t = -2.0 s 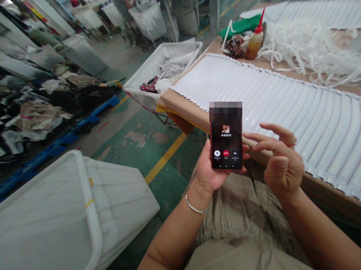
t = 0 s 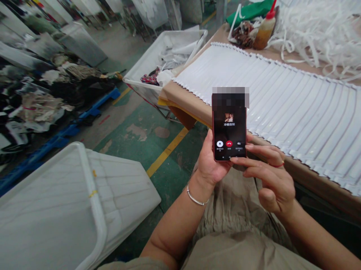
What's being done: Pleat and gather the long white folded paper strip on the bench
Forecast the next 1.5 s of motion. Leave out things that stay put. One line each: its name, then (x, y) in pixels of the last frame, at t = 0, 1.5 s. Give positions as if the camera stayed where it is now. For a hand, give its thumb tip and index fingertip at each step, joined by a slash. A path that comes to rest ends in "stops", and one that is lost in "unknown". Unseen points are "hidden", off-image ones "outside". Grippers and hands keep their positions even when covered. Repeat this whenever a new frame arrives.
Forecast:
right hand: (262, 195)/(245, 180) (281, 190)/(257, 173)

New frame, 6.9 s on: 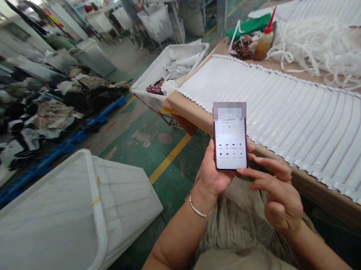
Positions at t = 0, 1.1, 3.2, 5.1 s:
smartphone in red case: (230, 139) (232, 138) (246, 141) (234, 137)
left hand: (213, 140)/(242, 136) (213, 140)/(243, 137) (226, 144)/(249, 140) (216, 141)/(241, 137)
right hand: (272, 209)/(251, 191) (287, 212)/(257, 190) (288, 180)/(263, 169) unknown

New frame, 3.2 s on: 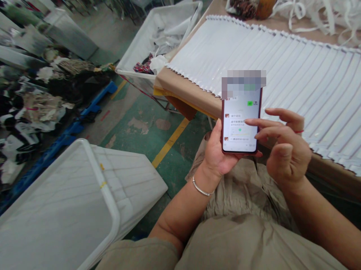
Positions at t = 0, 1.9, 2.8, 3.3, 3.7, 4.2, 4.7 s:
smartphone in red case: (241, 116) (229, 112) (223, 112) stops
left hand: (220, 120)/(245, 114) (210, 118)/(237, 112) (206, 117)/(232, 110) (207, 115)/(237, 108) (205, 116)/(235, 110) stops

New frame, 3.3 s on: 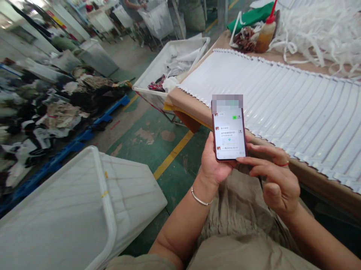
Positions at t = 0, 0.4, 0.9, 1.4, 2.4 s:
smartphone in red case: (228, 130) (227, 130) (227, 130) (227, 130) (225, 139)
left hand: (214, 132)/(240, 127) (211, 132)/(239, 128) (211, 132)/(239, 128) (210, 133)/(240, 130) (208, 141)/(238, 137)
right hand: (270, 189)/(252, 179) (268, 190)/(251, 181) (263, 187)/(248, 179) (266, 193)/(250, 182) (266, 214)/(250, 198)

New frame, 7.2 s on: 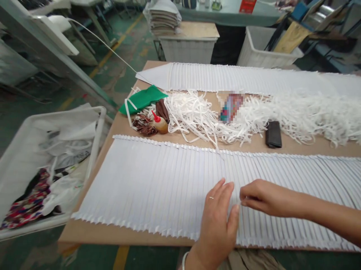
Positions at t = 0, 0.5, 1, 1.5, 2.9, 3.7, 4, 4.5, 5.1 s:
thin white strip: (232, 184) (295, 226) (275, 209) (256, 195) (247, 188) (244, 190) (242, 189) hidden hidden
thin white strip: hidden hidden hidden hidden hidden hidden hidden (237, 145) (294, 208)
left hand: (235, 208)/(235, 189) (288, 248)/(291, 261) (274, 248)/(275, 253) (256, 239)/(259, 244) (252, 235)/(255, 240) (251, 232)/(254, 239) (251, 234)/(251, 240) (254, 236)/(252, 237) (300, 217)/(299, 213)
right hand: (244, 202)/(251, 207) (306, 208)/(307, 207) (282, 184)/(278, 178) (263, 172)/(257, 161) (246, 158)/(247, 157) (240, 159)/(240, 158) (237, 156)/(237, 154) (237, 145)/(240, 144) (310, 199)/(309, 197)

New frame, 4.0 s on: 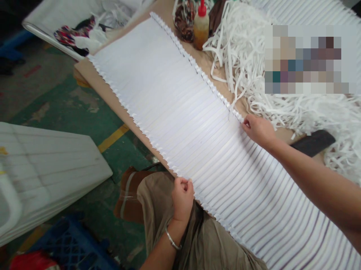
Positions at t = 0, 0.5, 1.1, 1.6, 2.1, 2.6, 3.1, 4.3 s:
thin white strip: hidden (256, 109) (249, 194) (215, 166) (215, 185) (217, 159) (219, 150) (214, 148)
left hand: (191, 181)/(187, 184) (190, 181)/(189, 181) (246, 201)/(248, 201) (200, 202)/(204, 203) (192, 198)/(194, 202) (187, 182)/(187, 186) (187, 178)/(187, 183) (187, 176)/(187, 180)
right hand: (242, 124)/(245, 125) (257, 106)/(260, 112) (276, 200)/(275, 202) (238, 169)/(236, 165) (236, 174)/(240, 174) (243, 145)/(248, 142) (244, 129)/(250, 132) (239, 125)/(242, 125)

